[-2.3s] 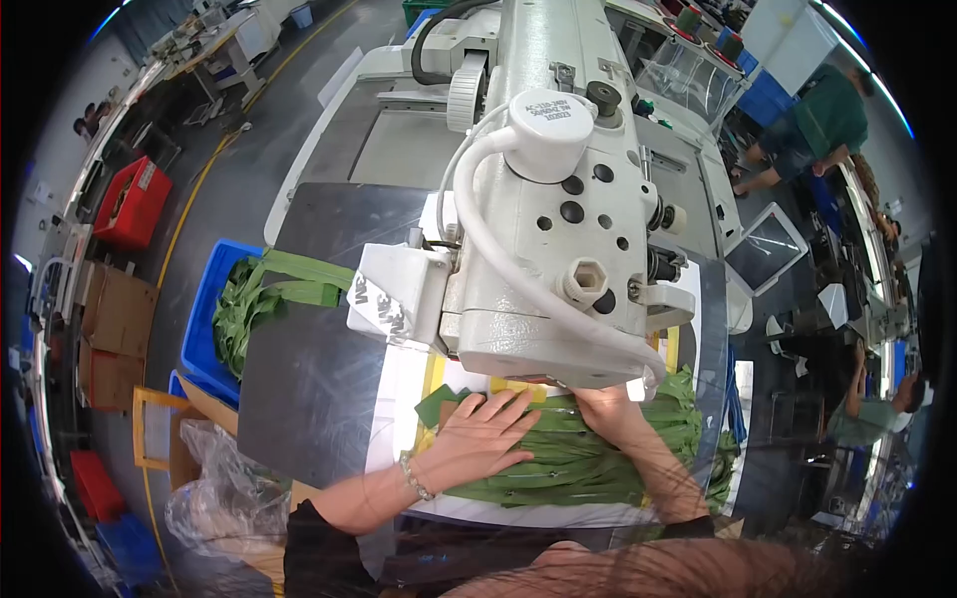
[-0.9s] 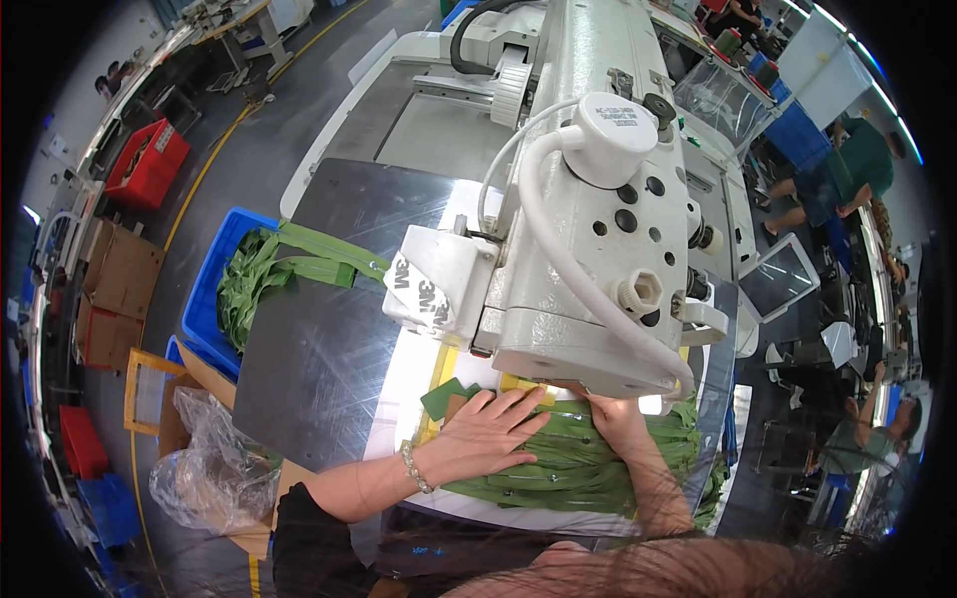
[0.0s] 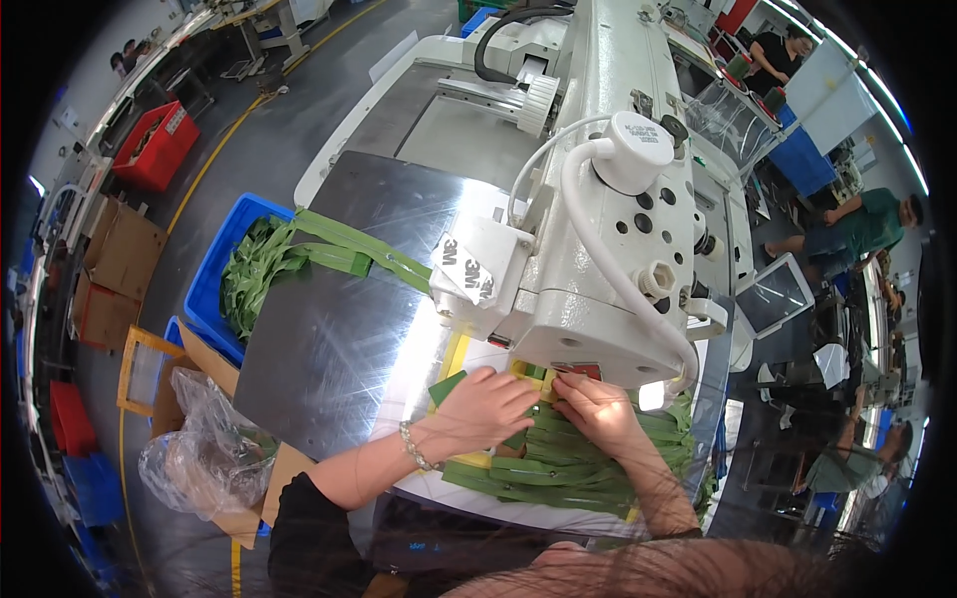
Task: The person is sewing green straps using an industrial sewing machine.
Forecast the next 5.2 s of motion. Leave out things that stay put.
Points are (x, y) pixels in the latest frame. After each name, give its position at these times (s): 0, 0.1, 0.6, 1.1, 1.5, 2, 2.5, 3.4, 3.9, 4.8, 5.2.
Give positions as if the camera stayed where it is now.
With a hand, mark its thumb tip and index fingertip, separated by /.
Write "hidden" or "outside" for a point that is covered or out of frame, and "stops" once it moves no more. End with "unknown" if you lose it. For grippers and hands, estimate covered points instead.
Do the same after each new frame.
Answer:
green zipper strap with end tab: hidden hidden hidden hidden hidden (632, 388) (622, 384) (614, 380) (614, 379) (614, 364) (631, 366)
left hand: (527, 429)/(534, 396) (511, 397)/(518, 369) (504, 384)/(522, 369) (502, 379)/(527, 371) (505, 375)/(535, 371) (513, 377)/(536, 367) (507, 383)/(523, 351) (498, 374)/(524, 351) (497, 374)/(521, 351) (484, 349)/(482, 326) (507, 353)/(511, 315)
right hand: (561, 404)/(558, 383) (559, 406)/(556, 385) (559, 405)/(558, 385) (557, 407)/(555, 385) (561, 406)/(556, 383) (546, 385)/(542, 364) (542, 389)/(547, 361) (540, 385)/(545, 357) (537, 386)/(543, 358) (529, 382)/(540, 364) (545, 382)/(549, 363)

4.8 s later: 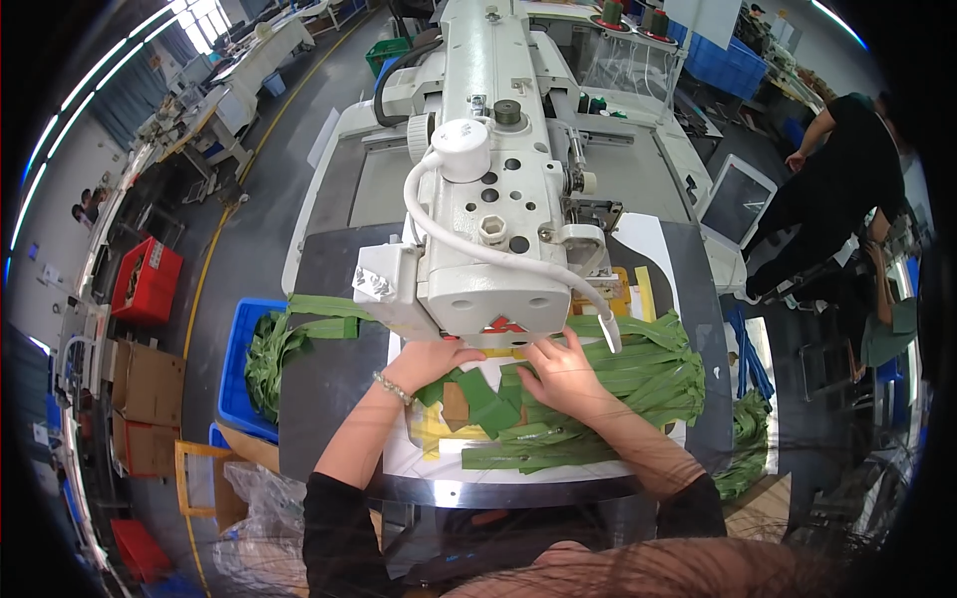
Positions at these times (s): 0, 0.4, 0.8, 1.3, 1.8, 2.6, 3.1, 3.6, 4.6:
green zipper strap with end tab: (598, 327) (613, 323) (618, 324) (603, 344) (563, 346) (564, 346) (577, 354) (581, 376) (405, 365)
left hand: (478, 358)/(471, 339) (496, 353)/(490, 320) (499, 354)/(490, 326) (502, 374)/(486, 328) (504, 373)/(482, 342) (504, 377)/(485, 368) (501, 379)/(479, 372) (500, 371)/(493, 362) (520, 373)/(506, 362)
right hand: (525, 371)/(527, 352) (540, 366)/(536, 348) (540, 363)/(539, 347) (543, 378)/(542, 363) (556, 311)/(561, 282) (552, 351)/(543, 328) (549, 359)/(528, 346) (552, 391)/(552, 390) (510, 490)/(472, 463)

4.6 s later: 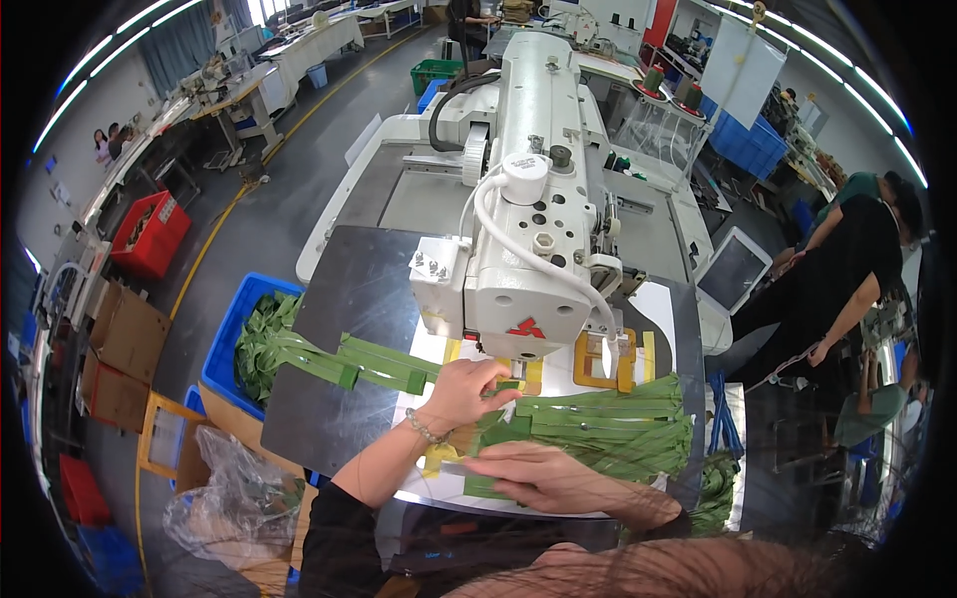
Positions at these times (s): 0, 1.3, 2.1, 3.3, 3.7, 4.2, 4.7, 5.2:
green zipper strap with end tab: (411, 363) (359, 324) stops
small green fabric tab: hidden (494, 427) (521, 429) (515, 411) stops
left hand: (515, 391)/(503, 379) (423, 388)/(426, 368) (507, 456)/(520, 444) (513, 417)/(501, 418) stops
right hand: (497, 490)/(468, 458) (528, 477)/(511, 446) (528, 422)/(526, 427) (520, 427)/(520, 412) (521, 424)/(519, 411) (522, 421)/(521, 413) stops

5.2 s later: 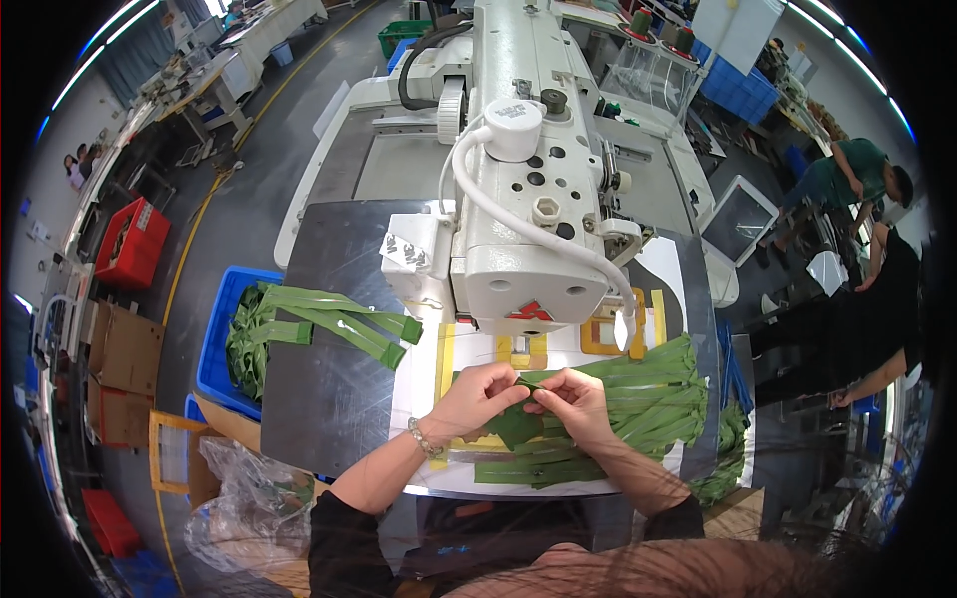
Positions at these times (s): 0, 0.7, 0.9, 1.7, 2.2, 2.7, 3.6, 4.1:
small green fabric tab: (525, 383) (527, 382) (527, 380) (523, 390) (525, 387) (525, 389) (525, 394) (524, 352)
left hand: (524, 389)/(503, 399) (528, 389)/(504, 395) (528, 390)/(504, 395) (524, 398)/(498, 402) (523, 399)/(516, 403) (519, 389)/(508, 396) (517, 400)/(510, 395) (501, 376)/(492, 368)
right hand: (536, 393)/(535, 391) (537, 391)/(536, 389) (537, 392)/(534, 390) (528, 404)/(535, 409) (528, 399)/(535, 404) (526, 403)/(533, 408) (528, 401)/(537, 399) (527, 352)/(535, 361)

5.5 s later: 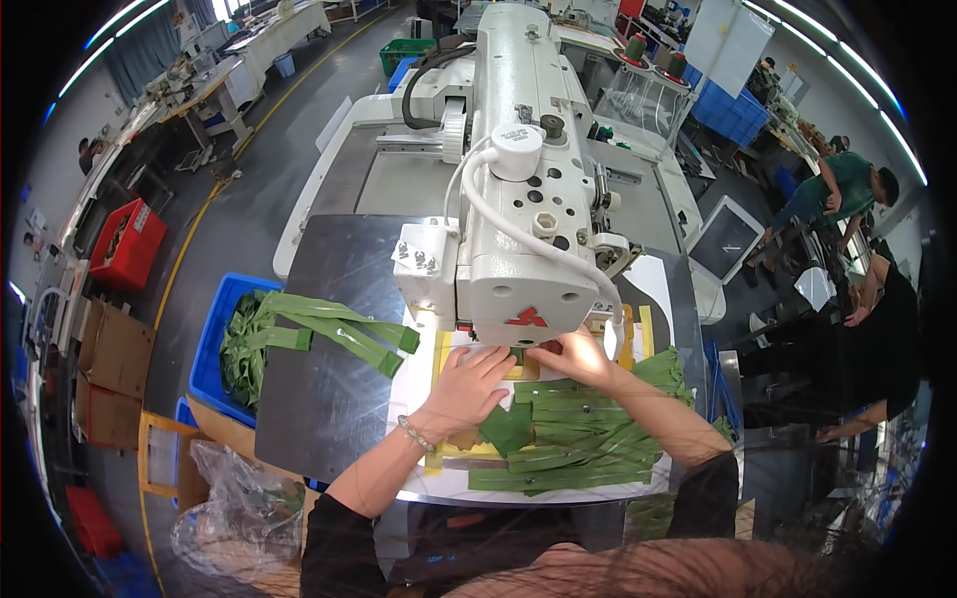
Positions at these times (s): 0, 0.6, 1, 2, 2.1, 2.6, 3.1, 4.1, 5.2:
green zipper strap: hidden hidden hidden hidden hidden (580, 401) (611, 402) (575, 357) (620, 348)
left hand: (504, 393)/(512, 358) (493, 396)/(504, 360) (491, 395)/(505, 360) (489, 386)/(504, 359) (489, 387)/(504, 358) (539, 425)/(560, 407) (534, 427)/(554, 416) (526, 415)/(533, 381) (510, 415)/(523, 399)
right hand: (532, 356)/(531, 344) (543, 383)/(527, 367) (540, 386)/(527, 370) (592, 425)/(594, 405) (593, 425)/(595, 406) (592, 425)/(592, 404) (648, 409)/(656, 398) (652, 362)/(643, 353) (556, 370)/(533, 354)

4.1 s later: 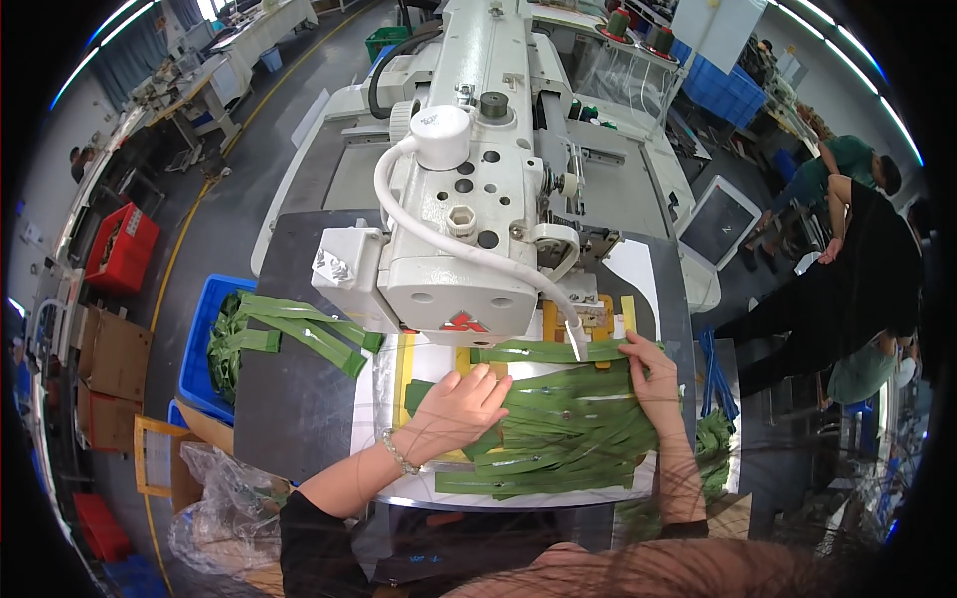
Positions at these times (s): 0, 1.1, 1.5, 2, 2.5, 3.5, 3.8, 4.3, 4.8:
green zipper strap: (553, 351) (601, 342) (604, 339) (599, 339) (534, 349) (570, 348) (563, 352) (555, 358) (553, 359)
left hand: (499, 414)/(505, 379) (482, 415)/(493, 398) (486, 414)/(494, 397) (485, 416)/(494, 401) (485, 425)/(496, 411) (500, 436)/(507, 395) stops
right hand: (636, 357)/(627, 347) (533, 366)/(507, 350) (532, 366)/(501, 348) (507, 368)/(490, 345) (519, 318)/(515, 302) (548, 372)/(526, 358) stops

